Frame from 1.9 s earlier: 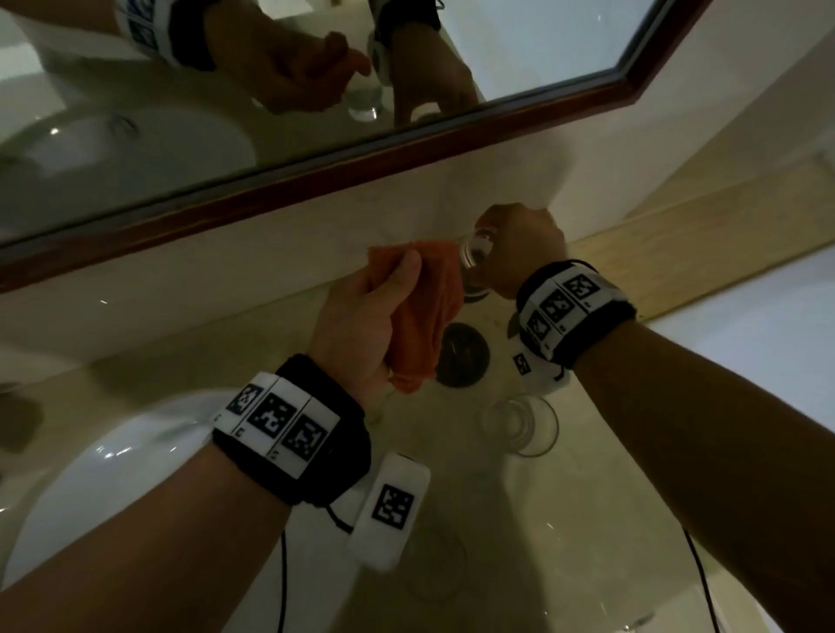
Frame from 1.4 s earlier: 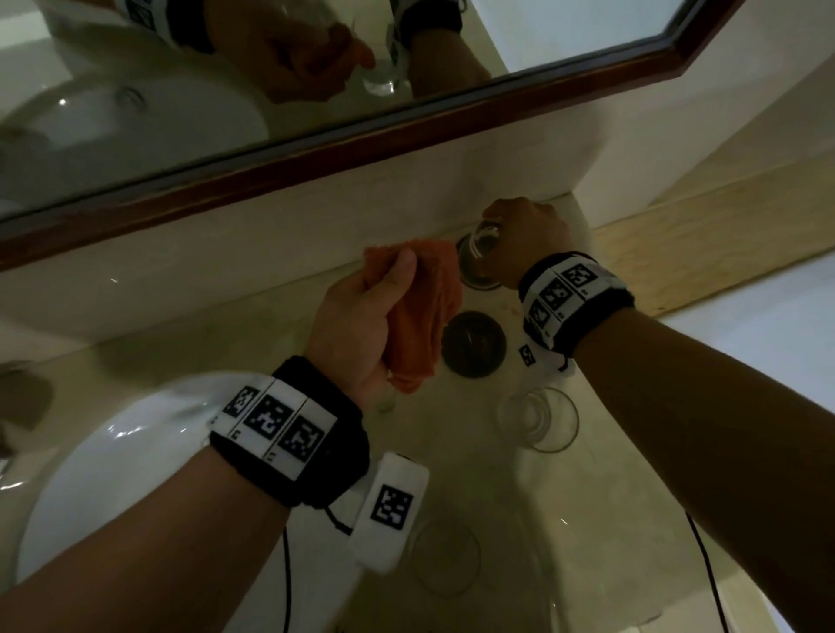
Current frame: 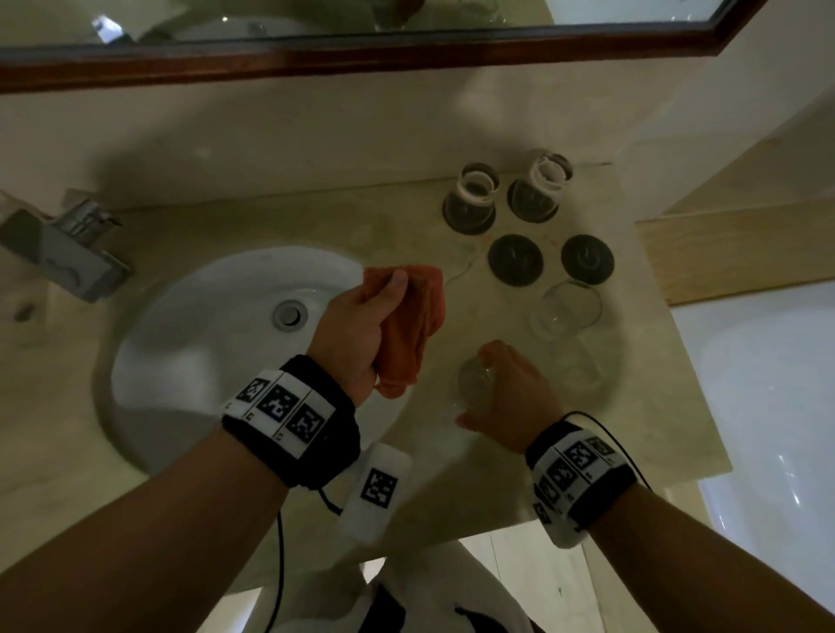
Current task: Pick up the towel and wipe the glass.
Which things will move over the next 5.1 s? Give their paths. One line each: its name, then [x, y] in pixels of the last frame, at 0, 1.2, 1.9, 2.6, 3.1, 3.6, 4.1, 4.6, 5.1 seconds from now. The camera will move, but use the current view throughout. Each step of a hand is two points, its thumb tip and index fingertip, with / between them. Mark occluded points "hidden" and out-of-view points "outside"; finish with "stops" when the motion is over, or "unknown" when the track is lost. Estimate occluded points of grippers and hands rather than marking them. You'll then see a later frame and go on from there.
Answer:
orange towel: [407, 326] [106, 310] [144, 338] [112, 331] [105, 322] [96, 326] [91, 316] [86, 300] [66, 292]
clear drinking glass: [479, 381] [232, 268] [158, 262] [128, 251] [145, 261] [113, 257] [98, 240] [117, 233] [107, 203]
left hand: [401, 271]/[417, 288] [40, 242]/[135, 247] [102, 257]/[191, 293] [81, 263]/[151, 273] [76, 253]/[145, 268] [58, 257]/[139, 273] [33, 235]/[130, 251] [22, 203]/[118, 232] outside/[113, 218]
right hand: [455, 421]/[478, 356] [230, 328]/[218, 219] [187, 300]/[135, 239] [134, 272]/[143, 231] [128, 209]/[183, 254] [122, 298]/[136, 219] [121, 299]/[115, 215] [119, 197]/[138, 211] [94, 115]/[137, 165]

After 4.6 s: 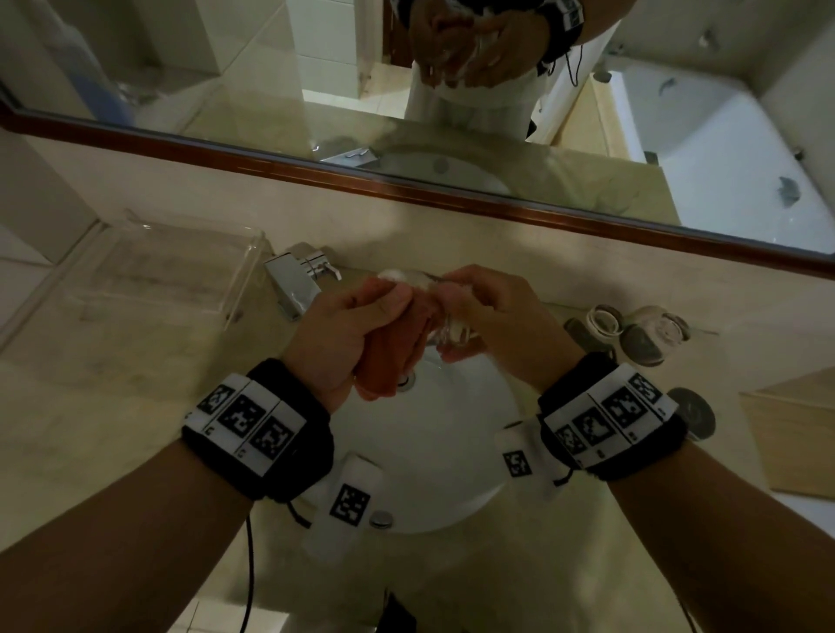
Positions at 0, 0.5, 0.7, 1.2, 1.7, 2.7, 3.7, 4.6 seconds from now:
orange towel: [394, 341] [427, 340] [443, 351] [456, 386] [478, 384] [423, 349] [396, 309] [426, 304]
clear drinking glass: [433, 308] [473, 299] [483, 299] [524, 338] [534, 325] [463, 299] [487, 272] [455, 248]
left hand: [409, 283]/[415, 303] [450, 280]/[459, 305] [468, 290]/[477, 305] [491, 322]/[489, 327] [512, 326]/[508, 324] [428, 286]/[446, 300] [366, 232]/[412, 236] [348, 220]/[465, 224]
right hand: [439, 288]/[434, 295] [492, 259]/[476, 279] [500, 265]/[489, 282] [552, 323]/[541, 295] [541, 367]/[557, 302] [493, 277]/[475, 282] [480, 313]/[505, 256] [440, 289]/[473, 242]

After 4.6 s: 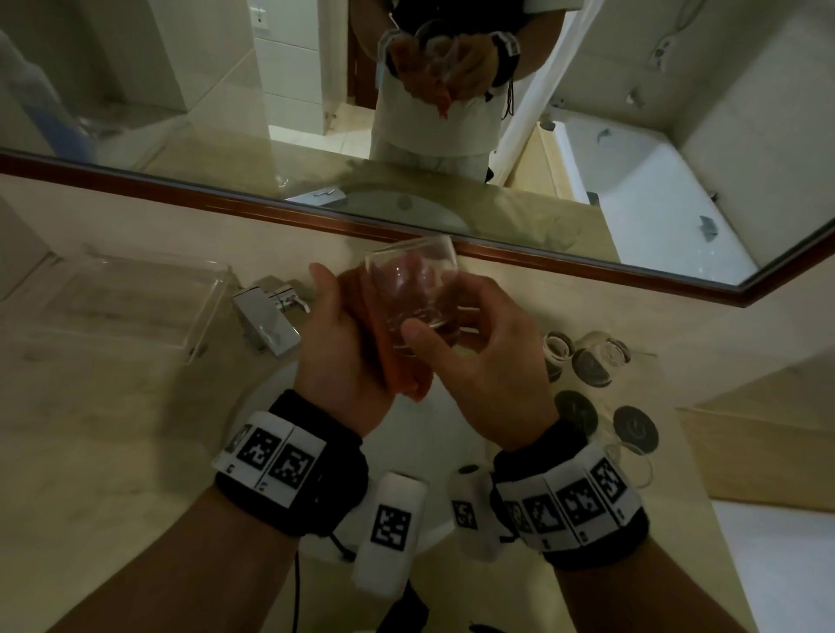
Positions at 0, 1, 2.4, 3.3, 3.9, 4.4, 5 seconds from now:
orange towel: [391, 337] [401, 320] [410, 327] [403, 306] [407, 332] [404, 347] [433, 384]
clear drinking glass: [416, 287] [444, 292] [447, 292] [443, 302] [460, 276] [446, 295] [488, 311]
left hand: [319, 263]/[424, 265] [354, 240]/[442, 258] [358, 249]/[442, 257] [340, 238]/[436, 235] [339, 250]/[457, 269] [343, 258]/[458, 279] [412, 298]/[473, 317]
right hand: [403, 324]/[432, 282] [396, 332]/[462, 249] [401, 313]/[467, 237] [433, 300]/[476, 243] [421, 312]/[488, 237] [403, 334]/[472, 257] [441, 331]/[510, 255]

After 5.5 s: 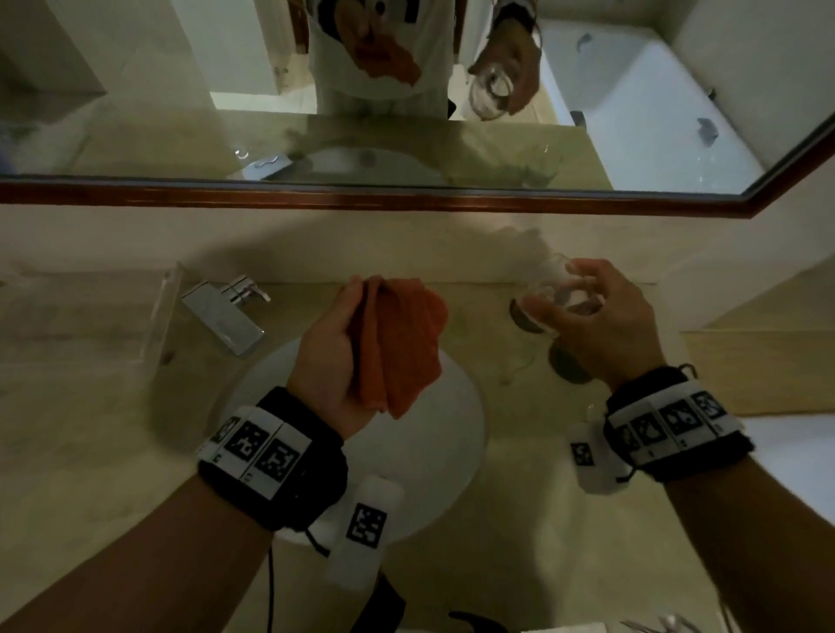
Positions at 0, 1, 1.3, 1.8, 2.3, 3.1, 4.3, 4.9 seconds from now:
orange towel: [398, 343] [539, 354] [539, 352] [540, 343] [553, 360] [466, 352] [343, 355] [315, 358]
clear drinking glass: [558, 290] [582, 342] [582, 342] [582, 344] [597, 342] stops
clear drinking glass: [626, 406] [626, 406] [626, 406] [626, 406] [630, 403] [565, 334] [348, 318] [286, 321]
left hand: [354, 281]/[408, 290] [541, 339]/[554, 330] [546, 334]/[548, 328] [543, 326]/[552, 320] [554, 341]/[564, 332] [434, 332]/[467, 357] [338, 329]/[351, 272] [299, 339]/[300, 269]
right hand: [524, 298]/[564, 265] [578, 343]/[592, 328] [584, 338]/[589, 321] [583, 343]/[592, 328] [591, 402]/[624, 376] [517, 362]/[543, 301] [383, 342]/[404, 256] [329, 328]/[355, 265]

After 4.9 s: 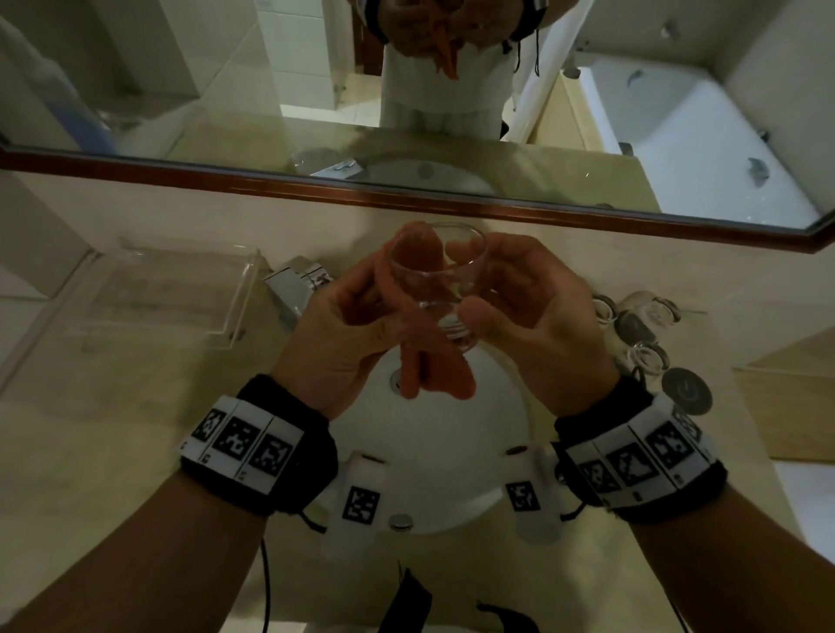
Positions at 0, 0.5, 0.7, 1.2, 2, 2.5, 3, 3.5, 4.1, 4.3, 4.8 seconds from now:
orange towel: [423, 329] [441, 318] [445, 317] [454, 317] [474, 328] [485, 356] [502, 385] [520, 376] [515, 363] [502, 352] [505, 360]
clear drinking glass: [440, 281] [468, 272] [469, 268] [491, 264] [534, 277] [540, 309] [562, 347] [590, 347] [585, 329] [562, 307] [569, 314]
left hand: [422, 306]/[410, 252] [453, 304]/[440, 252] [451, 294]/[442, 251] [462, 300]/[452, 247] [481, 302]/[479, 249] [500, 341]/[476, 259] [512, 368]/[493, 292] [537, 363]/[513, 286] [534, 346]/[504, 271] [520, 336]/[487, 256] [524, 333]/[498, 259]
right hand: [458, 296]/[470, 250] [470, 303]/[493, 249] [486, 288]/[490, 237] [504, 306]/[505, 249] [532, 321]/[521, 221] [550, 325]/[560, 249] [580, 333]/[591, 250] [578, 338]/[617, 243] [574, 324]/[574, 261] [585, 307]/[575, 245] [571, 306]/[579, 228]

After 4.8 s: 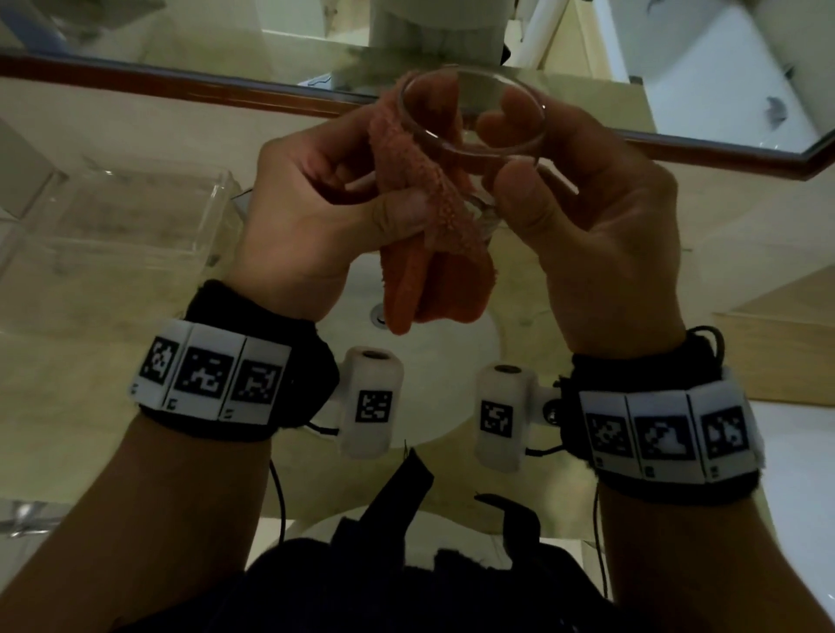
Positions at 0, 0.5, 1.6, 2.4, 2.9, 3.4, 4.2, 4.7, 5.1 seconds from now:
orange towel: [429, 228] [434, 232] [422, 206] [365, 213] [329, 221] [318, 226] [351, 183] [354, 232] [361, 223]
clear drinking glass: [470, 146] [474, 146] [468, 117] [426, 106] [384, 119] [354, 114] [426, 170] [421, 171] [415, 178]
left hand: [435, 182]/[430, 124] [438, 173]/[442, 123] [439, 160]/[429, 110] [355, 71]/[449, 111] [307, 93]/[415, 119] [305, 108]/[404, 123] [331, 95]/[401, 135] [366, 149]/[387, 177] [368, 144]/[397, 175]
right hand: [499, 171]/[515, 86] [497, 165]/[508, 121] [470, 136]/[494, 75] [408, 138]/[465, 49] [342, 184]/[423, 61] [305, 184]/[397, 52] [342, 222]/[416, 115] [392, 174]/[432, 127] [396, 211]/[430, 165]

